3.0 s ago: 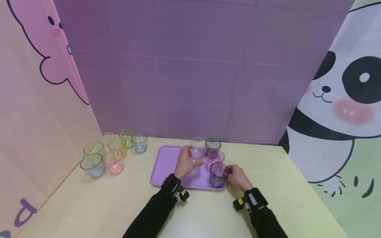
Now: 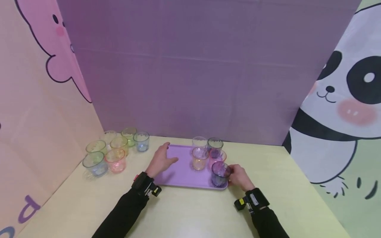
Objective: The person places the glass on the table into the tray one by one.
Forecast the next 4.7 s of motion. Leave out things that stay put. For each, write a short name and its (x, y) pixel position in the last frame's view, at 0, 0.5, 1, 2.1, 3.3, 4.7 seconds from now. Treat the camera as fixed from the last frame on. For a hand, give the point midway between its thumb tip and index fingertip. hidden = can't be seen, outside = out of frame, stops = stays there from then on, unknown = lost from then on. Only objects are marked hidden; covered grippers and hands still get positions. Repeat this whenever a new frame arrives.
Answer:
pink glass: (116, 161) (116, 161) (116, 161) (116, 161) (125, 159) (145, 152)
left hand: (174, 150) (163, 149) (147, 147) (127, 158) (126, 156) (148, 147)

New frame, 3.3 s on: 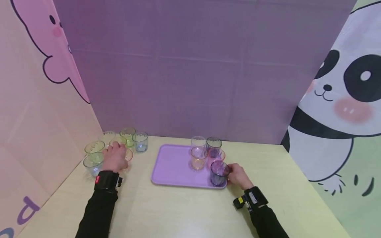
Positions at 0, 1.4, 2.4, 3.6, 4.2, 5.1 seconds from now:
pink glass: (124, 159) (143, 152) (165, 151) (189, 163) (195, 169) (200, 172)
left hand: (126, 156) (148, 147) (170, 148) (192, 160) (198, 166) (201, 169)

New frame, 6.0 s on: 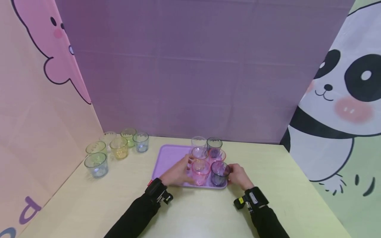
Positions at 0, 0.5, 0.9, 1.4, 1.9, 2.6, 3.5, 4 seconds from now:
light blue glass: (141, 142) (141, 142) (141, 142) (141, 142) (145, 140) (149, 142) (178, 147) (181, 146)
left hand: (196, 170) (175, 152) (157, 142) (148, 137) (145, 136) (151, 137) (182, 141) (184, 141)

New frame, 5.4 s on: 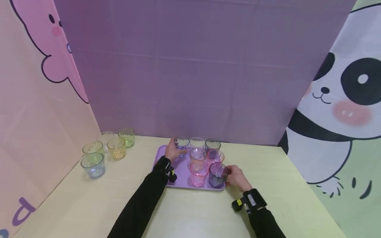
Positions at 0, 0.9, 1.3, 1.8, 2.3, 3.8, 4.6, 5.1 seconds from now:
left hand: (183, 145) (174, 148) (169, 150) (163, 151) (155, 150) (125, 145) (121, 143) (122, 143)

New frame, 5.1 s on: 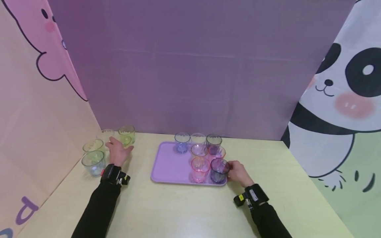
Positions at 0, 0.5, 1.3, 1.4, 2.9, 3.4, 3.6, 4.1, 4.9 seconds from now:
yellow glass: (122, 145) (140, 144) (174, 151) (176, 152) (182, 156) stops
left hand: (122, 141) (143, 139) (179, 146) (180, 147) (184, 152) (184, 153) (184, 153) (182, 153) (162, 151)

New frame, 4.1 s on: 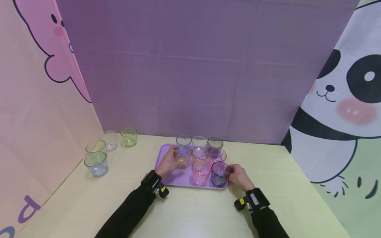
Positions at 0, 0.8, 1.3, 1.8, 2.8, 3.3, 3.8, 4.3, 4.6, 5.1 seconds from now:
blue glass with green rim: (96, 164) (96, 164) (96, 164) (96, 164) (96, 164) (101, 164) (109, 156) (129, 154) (137, 154) (159, 157)
left hand: (183, 156) (163, 153) (155, 149) (137, 145) (105, 158) (101, 161) (111, 152) (132, 145) (140, 145) (162, 152)

